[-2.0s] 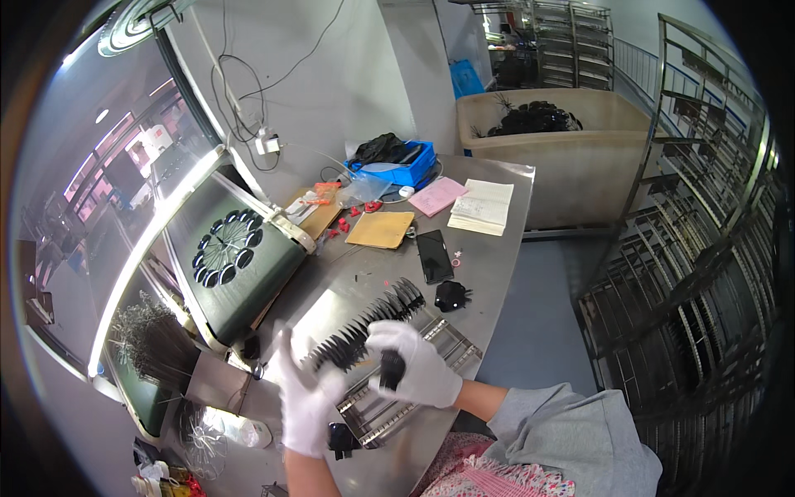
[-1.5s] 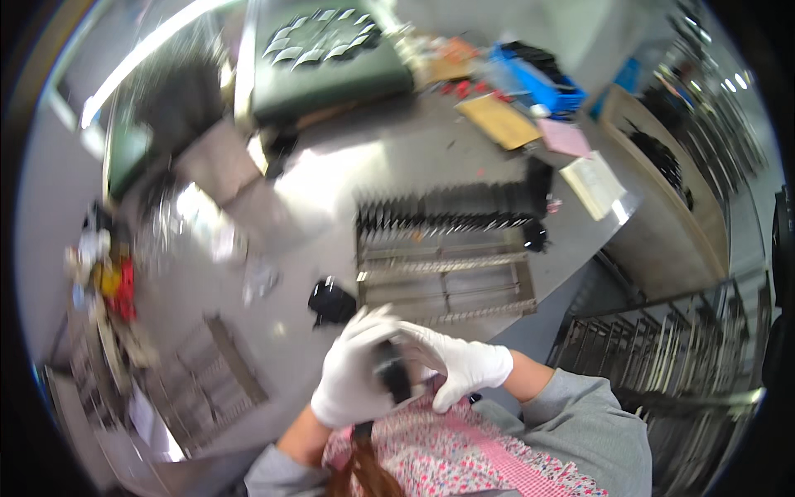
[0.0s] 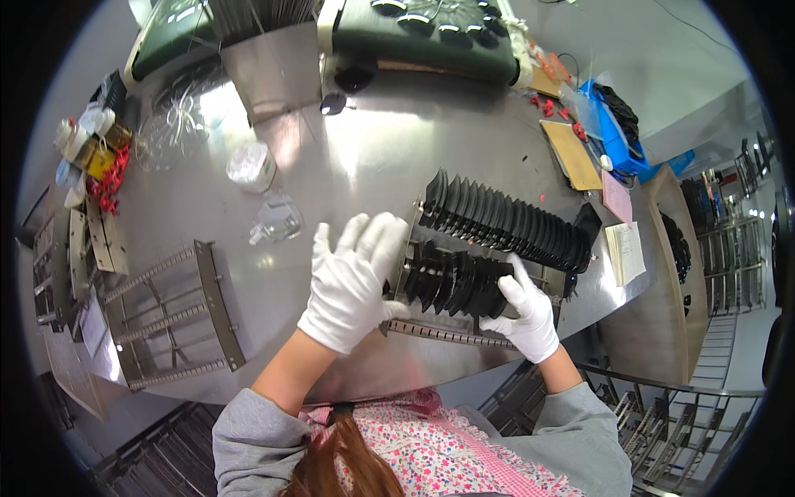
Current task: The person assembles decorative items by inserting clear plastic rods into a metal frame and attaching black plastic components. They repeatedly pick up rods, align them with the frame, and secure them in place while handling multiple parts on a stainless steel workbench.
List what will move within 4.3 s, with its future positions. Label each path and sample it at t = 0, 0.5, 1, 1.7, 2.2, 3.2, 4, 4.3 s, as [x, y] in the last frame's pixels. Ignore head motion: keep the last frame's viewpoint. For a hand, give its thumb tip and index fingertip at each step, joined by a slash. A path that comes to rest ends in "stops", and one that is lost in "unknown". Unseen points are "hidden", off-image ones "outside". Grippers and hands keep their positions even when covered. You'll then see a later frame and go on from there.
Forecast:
stack of black lenses: hidden [362, 288] [290, 338] [472, 401] [514, 288] [536, 290] stops
small stack of black lenses: [570, 283] [570, 283] [570, 283] [570, 283] [570, 283] [570, 283] [588, 296] [567, 297]
left hand: [405, 308]/[402, 225] [382, 278]/[385, 225] [268, 356]/[264, 303] [469, 384]/[501, 362] [465, 309]/[502, 264] [476, 336]/[522, 276] [481, 322]/[525, 264] [468, 310]/[517, 260]
right hand: [474, 326]/[493, 277] [415, 342]/[404, 323] [305, 345]/[293, 325] [457, 433]/[460, 351] [491, 310]/[524, 273] [551, 324]/[573, 275] [567, 311]/[588, 274] [532, 313]/[569, 286]

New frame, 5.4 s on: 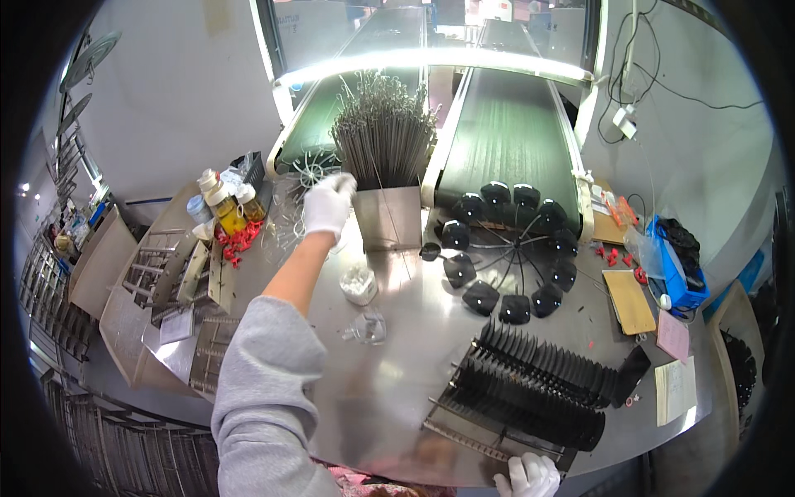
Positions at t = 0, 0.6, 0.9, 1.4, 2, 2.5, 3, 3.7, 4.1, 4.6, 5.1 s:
thin metal rod: hidden [333, 121] [296, 138] [365, 352] [412, 364] [426, 371] hidden hidden hidden hidden hidden
empty slotted metal rack: [214, 358] [214, 358] [214, 358] [214, 358] [214, 358] [214, 358] [214, 358] [214, 358] [214, 358] [258, 358] [288, 383]
clear plastic lens wheel: [311, 168] [311, 168] [311, 168] [311, 168] [311, 168] [311, 168] [311, 168] [311, 168] [311, 168] [310, 180] [228, 182]
left hand: [353, 186]/[351, 184] [351, 131]/[351, 135] [316, 147]/[330, 146] [356, 338]/[360, 334] [400, 352]/[403, 351] [434, 361]/[436, 371] [437, 379]/[439, 365] [454, 409]/[444, 396] [285, 372]/[282, 361] [221, 375]/[220, 359] [218, 359]/[205, 335]
right hand: [504, 475]/[517, 460] [505, 469]/[511, 446] [507, 466]/[512, 444] [501, 487]/[522, 457] [483, 444]/[479, 392] [493, 446]/[490, 397] [554, 410]/[572, 364] [564, 402]/[584, 365] [429, 374]/[424, 335] [320, 181]/[324, 174] [255, 183]/[258, 186]

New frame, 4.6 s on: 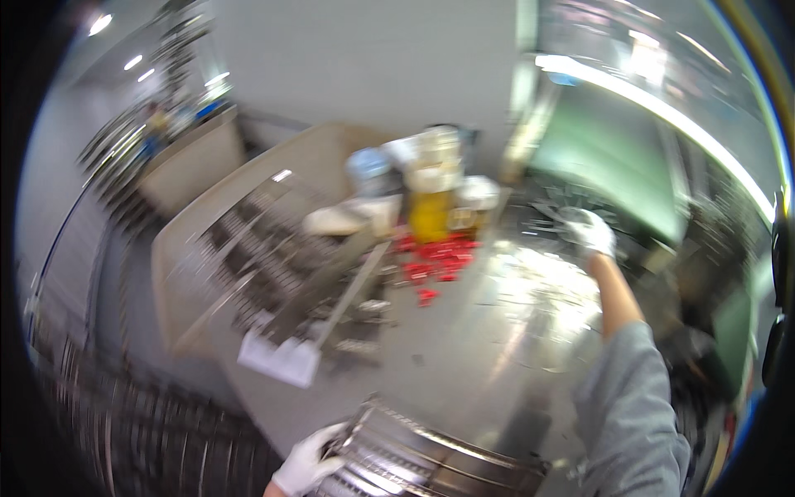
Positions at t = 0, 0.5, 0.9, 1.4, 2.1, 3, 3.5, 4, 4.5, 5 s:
empty slotted metal rack: [429, 466] outside stops
clear plastic lens wheel: [562, 217] [566, 207] outside outside outside hidden hidden hidden hidden hidden
clear plastic lens wheel: [547, 296] [547, 296] [547, 296] [547, 296] [550, 429] hidden hidden hidden hidden hidden
left hand: [348, 462]/[345, 425] [385, 485]/[358, 427] outside/[408, 494] outside/[406, 456] outside/[358, 476] unknown
right hand: [569, 225]/[572, 215] [606, 242]/[592, 241] outside [466, 423]/[477, 416] [572, 468]/[579, 415] unknown

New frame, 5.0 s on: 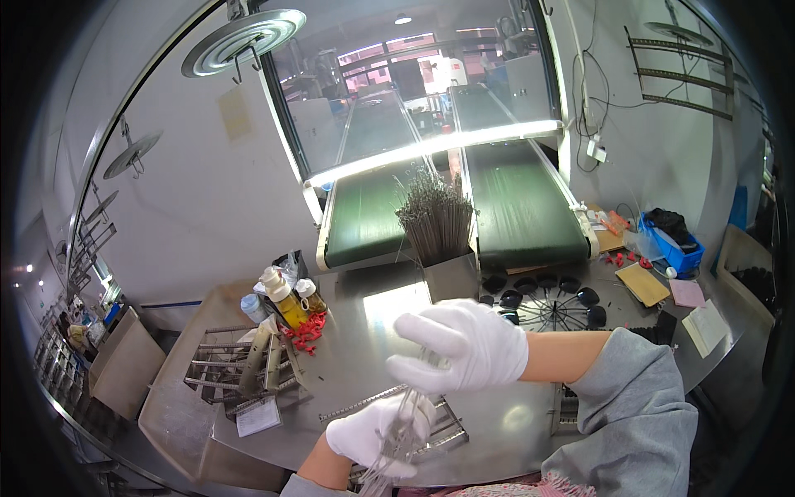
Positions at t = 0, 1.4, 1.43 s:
clear plastic lens wheel: [404, 416] [357, 409] [355, 407]
clear plastic lens wheel: [410, 410] [366, 413] [364, 412]
left hand: [413, 463]/[419, 435] [371, 474]/[327, 358] [369, 470]/[321, 351]
right hand: [423, 354]/[401, 347] [402, 374]/[392, 342] [404, 365]/[396, 333]

